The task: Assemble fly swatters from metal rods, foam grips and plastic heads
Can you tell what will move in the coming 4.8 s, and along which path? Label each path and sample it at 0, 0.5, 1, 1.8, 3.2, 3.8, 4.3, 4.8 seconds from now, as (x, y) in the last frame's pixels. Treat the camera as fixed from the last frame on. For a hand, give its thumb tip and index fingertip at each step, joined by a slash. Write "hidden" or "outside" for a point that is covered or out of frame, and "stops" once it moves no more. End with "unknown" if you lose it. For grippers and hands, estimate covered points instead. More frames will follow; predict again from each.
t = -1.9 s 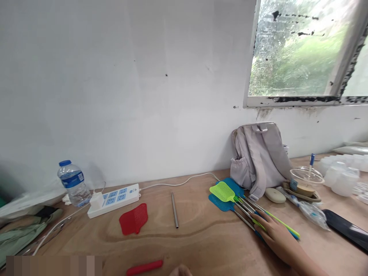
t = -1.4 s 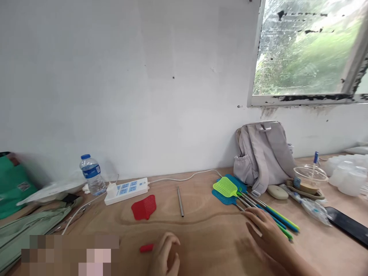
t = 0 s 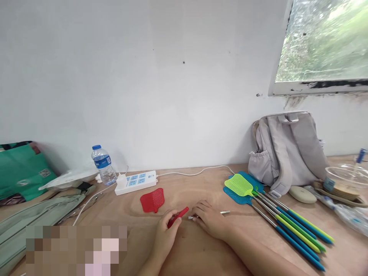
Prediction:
red plastic swatter head: (152, 201) (152, 201) (152, 201) (152, 201) (151, 198) (204, 212) stops
red foam grip: (178, 216) (183, 223) (197, 234) (199, 238) (254, 260) (279, 230) (265, 230) (265, 228)
metal rod: (209, 215) (215, 219) (226, 225) (226, 227) (229, 223) (241, 215) (230, 218) (231, 217)
left hand: (179, 218)/(182, 213) (183, 227)/(190, 221) (191, 241)/(202, 227) (196, 256)/(201, 232) (158, 203)/(155, 203) (203, 231)/(207, 213) (202, 229)/(205, 214) (203, 229)/(205, 216)
right hand: (195, 218)/(190, 218) (202, 222)/(195, 218) (200, 239)/(193, 224) (202, 243)/(198, 233) (244, 255)/(241, 256) (260, 220)/(261, 224) (249, 226)/(249, 226) (249, 223)/(249, 225)

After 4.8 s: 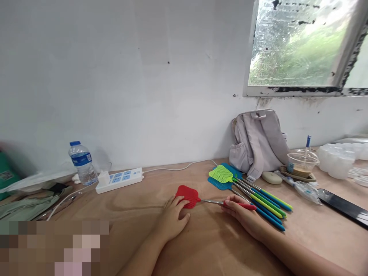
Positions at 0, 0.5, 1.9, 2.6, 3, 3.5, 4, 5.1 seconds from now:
red plastic swatter head: (187, 196) (188, 200) (193, 225) (196, 233) (201, 229) (193, 241) (169, 232) (180, 214)
red foam grip: (241, 205) (244, 204) (254, 214) (258, 221) (254, 218) (249, 217) (234, 212) (235, 216)
metal rod: (213, 202) (215, 202) (229, 219) (232, 227) (234, 223) (228, 226) (206, 220) (214, 214)
left hand: (187, 214)/(190, 203) (182, 213)/(188, 198) (202, 225)/(205, 226) (204, 232)/(209, 235) outside/(96, 251) outside/(147, 234) (176, 230)/(175, 223) (160, 209)/(170, 212)
right hand: (227, 201)/(228, 203) (229, 200)/(232, 203) (239, 211)/(240, 212) (241, 218)/(242, 215) (241, 218)/(239, 211) (236, 216)/(237, 213) (232, 214)/(236, 213) (236, 217)/(227, 214)

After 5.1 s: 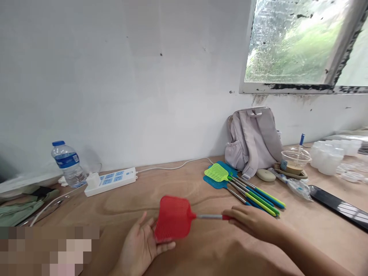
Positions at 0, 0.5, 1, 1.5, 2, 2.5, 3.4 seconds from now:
red plastic swatter head: (174, 218) (221, 168) (219, 170) (219, 170) (219, 170) (219, 170) (224, 185)
red foam grip: (230, 218) (257, 192) (261, 198) (261, 198) (261, 198) (238, 209) (183, 234)
metal rod: (209, 216) (239, 180) (238, 184) (238, 184) (238, 184) (238, 184) (204, 210)
left hand: (153, 214)/(164, 216) (154, 215)/(158, 219) (188, 263)/(191, 262) (181, 257)/(183, 263) (182, 255)/(182, 264) (182, 253)/(181, 264) (186, 248)/(185, 237)
right hand: (231, 219)/(222, 215) (249, 188)/(247, 189) (202, 251)/(204, 252) (196, 248)/(199, 252) (199, 250)/(202, 253) (246, 188)/(244, 190) (191, 230)/(193, 224)

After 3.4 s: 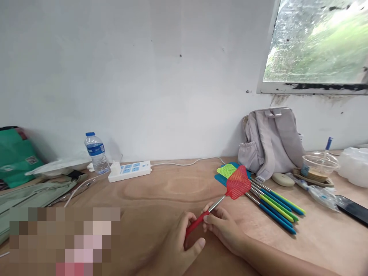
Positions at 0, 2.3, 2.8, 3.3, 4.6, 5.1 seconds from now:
red plastic swatter head: (238, 182) (230, 152) (209, 163) (196, 189) (187, 239) (138, 192)
red foam grip: (197, 222) hidden (164, 231) (158, 229) stops
metal rod: (216, 203) (249, 202) (240, 209) (220, 195) (237, 203) (253, 170)
right hand: (204, 219)/(205, 215) (234, 173)/(238, 173) (219, 181)/(220, 187) (215, 196)/(212, 200) (218, 226)/(213, 230) (254, 164)/(256, 179)

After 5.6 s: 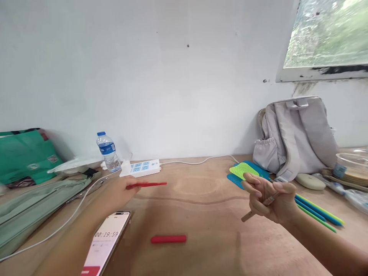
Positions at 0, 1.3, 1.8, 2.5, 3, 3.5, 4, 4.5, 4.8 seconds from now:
red plastic swatter head: (145, 185) (162, 190) (162, 185) stops
red foam grip: (169, 239) (169, 239) (169, 239) (169, 239) (169, 239) (176, 240) (171, 228) (172, 229) (175, 229)
metal rod: (258, 209) (203, 180) (195, 184) (197, 182) stops
lime foam grip: (307, 217) (307, 217) (307, 217) (307, 217) (307, 217) (307, 217) (307, 217) (307, 217) (319, 216)
left hand: (142, 185)/(145, 188) (173, 204)/(173, 195) (171, 201)/(165, 195) (170, 202)/(162, 195) (169, 203)/(159, 194) (166, 242)/(171, 239) (158, 232)/(165, 232) (154, 232)/(165, 232) (155, 234)/(167, 230)
right hand: (270, 182)/(260, 187) (196, 198)/(196, 180) (195, 198)/(191, 192) (195, 195)/(189, 189) (196, 195)/(190, 188) (196, 195)/(190, 187) (197, 195)/(191, 191) (218, 197)/(211, 190) (279, 199)/(278, 196)

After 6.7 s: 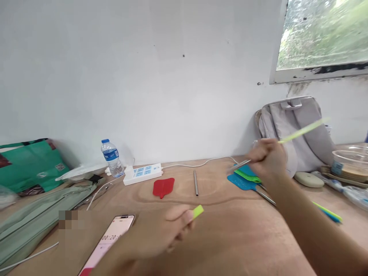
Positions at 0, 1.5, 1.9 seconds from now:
lime swatter head with metal rod: (302, 131) (201, 159) (180, 177)
lime foam grip: (194, 215) (174, 224) (167, 223)
left hand: (194, 204)/(191, 226) (172, 240)/(181, 217) (176, 179)/(170, 166)
right hand: (267, 138)/(279, 155) (211, 177)/(217, 179) (202, 187)/(206, 196)

